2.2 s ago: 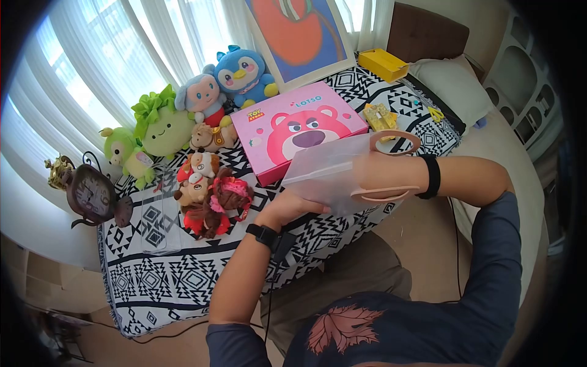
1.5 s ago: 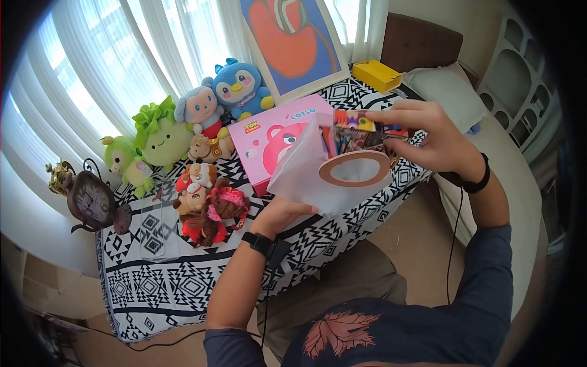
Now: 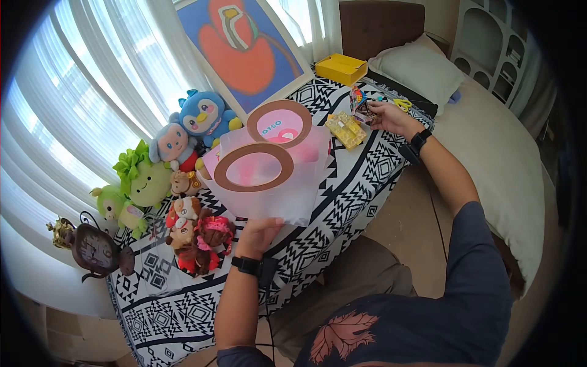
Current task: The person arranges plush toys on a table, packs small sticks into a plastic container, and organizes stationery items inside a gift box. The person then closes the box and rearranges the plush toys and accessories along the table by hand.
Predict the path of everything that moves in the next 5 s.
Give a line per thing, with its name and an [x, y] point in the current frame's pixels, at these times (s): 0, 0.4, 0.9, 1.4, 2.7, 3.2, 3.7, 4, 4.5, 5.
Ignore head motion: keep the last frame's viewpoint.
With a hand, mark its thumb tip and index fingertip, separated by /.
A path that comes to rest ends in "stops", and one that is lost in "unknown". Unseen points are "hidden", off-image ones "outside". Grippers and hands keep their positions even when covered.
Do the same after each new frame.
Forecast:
translucent gift bag with ring handles: [271, 176] [266, 175] [268, 173] [275, 174] [329, 76] [339, 69] [339, 69] [337, 71] [335, 74] [314, 86]
colorful small packet: [361, 105] [371, 101] [380, 110] [372, 111] [361, 119] stops
left hand: [278, 223]/[276, 191] [275, 221]/[276, 192] [276, 221]/[277, 189] [279, 221]/[279, 189] [282, 204]/[287, 187] [264, 199]/[271, 195] [229, 193]/[214, 184] [231, 194]/[219, 187] [228, 196]/[220, 185] [225, 198]/[220, 185]
right hand: [370, 106]/[363, 105] [376, 101]/[369, 107] [388, 95]/[383, 117] [370, 117]/[374, 110] [336, 77]/[351, 65] [345, 98]/[349, 81] [325, 119]/[326, 114] [350, 77]/[361, 68] [348, 85]/[355, 89] [338, 104]/[350, 100]

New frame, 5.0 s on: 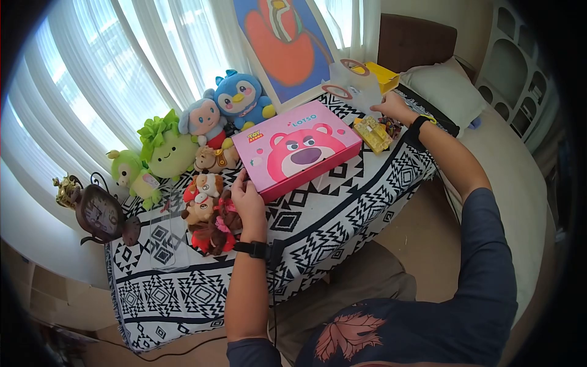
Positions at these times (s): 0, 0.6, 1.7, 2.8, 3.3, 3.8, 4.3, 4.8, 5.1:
translucent gift bag with ring handles: [356, 87] [349, 100] [374, 83] [360, 85] stops
left hand: [251, 180]/[247, 167] [251, 179]/[248, 166] [253, 176]/[245, 163] [254, 180]/[249, 161] [251, 176]/[242, 158] [262, 175]/[249, 165] [266, 181]/[247, 163] stops
right hand: [371, 109]/[382, 107] [372, 99]/[371, 98] [386, 98]/[394, 77] [377, 101]/[378, 72] [382, 98]/[388, 73] [360, 104]/[336, 84] [290, 95]/[288, 73] [314, 120]/[316, 110] [327, 121]/[338, 116]

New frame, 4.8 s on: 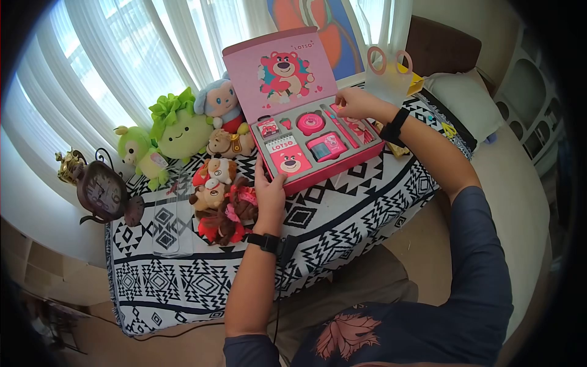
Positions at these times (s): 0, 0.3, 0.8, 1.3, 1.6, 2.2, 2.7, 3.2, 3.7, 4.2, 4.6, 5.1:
slim pink pencil carton: [358, 129] [353, 123] [354, 119] [370, 114] [391, 128] [391, 131] [374, 139] [335, 142] [373, 185] [392, 174] [422, 130] hidden
bunch of pink pencils: hidden hidden hidden hidden [382, 165] [386, 161] [374, 168] [356, 178] stops
left hand: [284, 173]/[264, 151] [284, 173]/[264, 150] [284, 173]/[264, 151] [284, 173]/[264, 152] [283, 172]/[265, 152] [283, 172]/[264, 152] [272, 165]/[242, 148] [341, 230]/[351, 220] [340, 208]/[351, 201] [329, 191]/[327, 192] [332, 192]/[334, 189] [325, 181]/[330, 190]
right hand: [338, 114]/[340, 104] [351, 116]/[362, 113] [347, 123]/[357, 121] [365, 111]/[365, 106] [386, 130]/[388, 110] [381, 133]/[386, 115] [371, 141]/[373, 122] [327, 149]/[324, 130] [375, 198]/[370, 199] [386, 184]/[378, 176] [417, 144]/[420, 132] [363, 124]/[359, 118]

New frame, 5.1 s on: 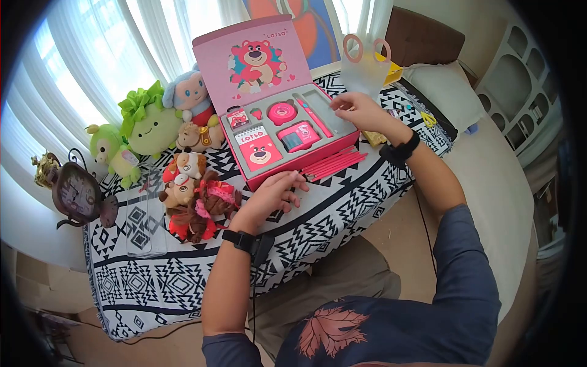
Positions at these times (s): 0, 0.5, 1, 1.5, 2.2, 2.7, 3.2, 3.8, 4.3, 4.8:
thick pink pen: [315, 117] [316, 119] [317, 113] [333, 150] [317, 163] [330, 160] stops
round pink desk vacuum: [282, 113] [282, 113] [282, 113] [282, 113] [282, 113] [279, 113] [280, 108] [333, 136] [384, 163] [379, 167]
left hand: [297, 173]/[303, 181] [279, 162]/[300, 182] [280, 161]/[300, 180] [292, 168]/[300, 170] [291, 164]/[307, 182] [260, 155]/[307, 176] [264, 156]/[307, 176] stops
right hand: [337, 113]/[333, 106] [299, 100]/[296, 97] [300, 85]/[301, 78] [346, 152]/[333, 142] [328, 151]/[331, 146] [280, 125]/[286, 102] [280, 121]/[285, 96] [340, 146]/[325, 121] [387, 176]/[380, 148] [317, 146]/[318, 126]

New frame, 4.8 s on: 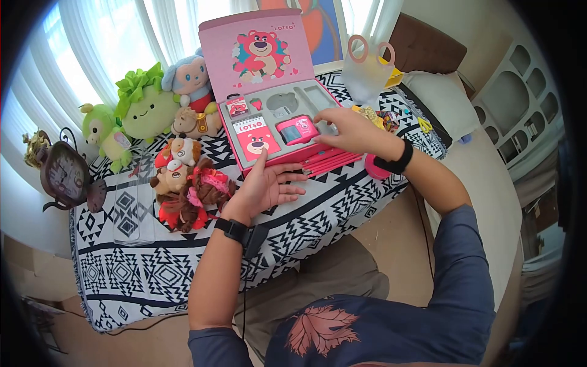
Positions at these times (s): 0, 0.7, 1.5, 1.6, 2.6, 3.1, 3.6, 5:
pink pencil sharpener: [297, 129] [296, 131] [295, 130] [295, 130] [357, 176] stops
Lotso spiral notepad: [256, 139] [256, 139] [256, 139] [256, 139] [256, 139] [256, 139] [258, 139] [220, 147]
left hand: [263, 146]/[302, 167] [265, 147]/[303, 168] [267, 149]/[302, 168] [268, 151]/[302, 169] [278, 151]/[309, 187] [282, 155]/[309, 179] [274, 150]/[304, 171] [277, 156]/[305, 172]
right hand: [317, 140]/[319, 121] [311, 141]/[300, 120] [309, 141]/[301, 121] [308, 142]/[302, 121] [369, 190]/[357, 161] [324, 160]/[311, 143] [249, 123]/[250, 118] [211, 113]/[206, 99]

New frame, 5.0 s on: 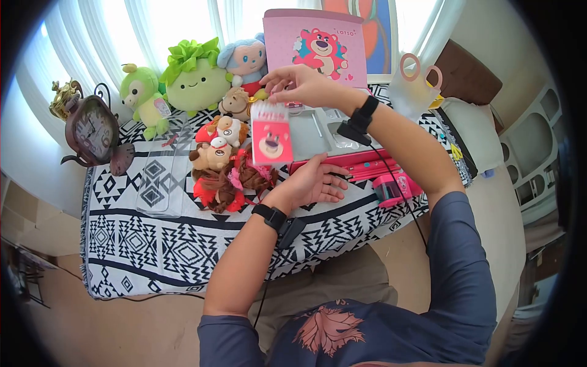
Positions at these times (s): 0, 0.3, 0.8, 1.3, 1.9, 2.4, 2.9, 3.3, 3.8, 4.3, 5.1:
Lotso spiral notepad: [271, 134] [267, 148] stops
small strawberry eraser: hidden hidden hidden [310, 101] [309, 100] [311, 101] [306, 103] [302, 104] [294, 107] hidden hidden
dark brown and pink plush toy: [254, 174] [254, 174] [254, 174] [254, 174] [254, 174] [254, 174] [233, 167] [234, 167] [220, 155] [231, 171] [240, 181]
left hand: [325, 154]/[348, 175] [325, 154]/[348, 175] [325, 155]/[348, 175] [326, 154]/[348, 175] [327, 155]/[345, 178] [352, 201]/[346, 212] [239, 180]/[233, 169] [244, 172]/[239, 150] [214, 149]/[215, 137] [254, 172]/[248, 146] [263, 181]/[263, 166]
right hand: [271, 98]/[266, 84] [296, 97]/[290, 86] [296, 114]/[290, 100] [313, 103]/[315, 99] [312, 102]/[316, 100] [313, 106]/[315, 101] [315, 106]/[316, 102] [313, 105]/[315, 103] [300, 112]/[293, 104] [275, 147]/[271, 138] [296, 115]/[294, 105]

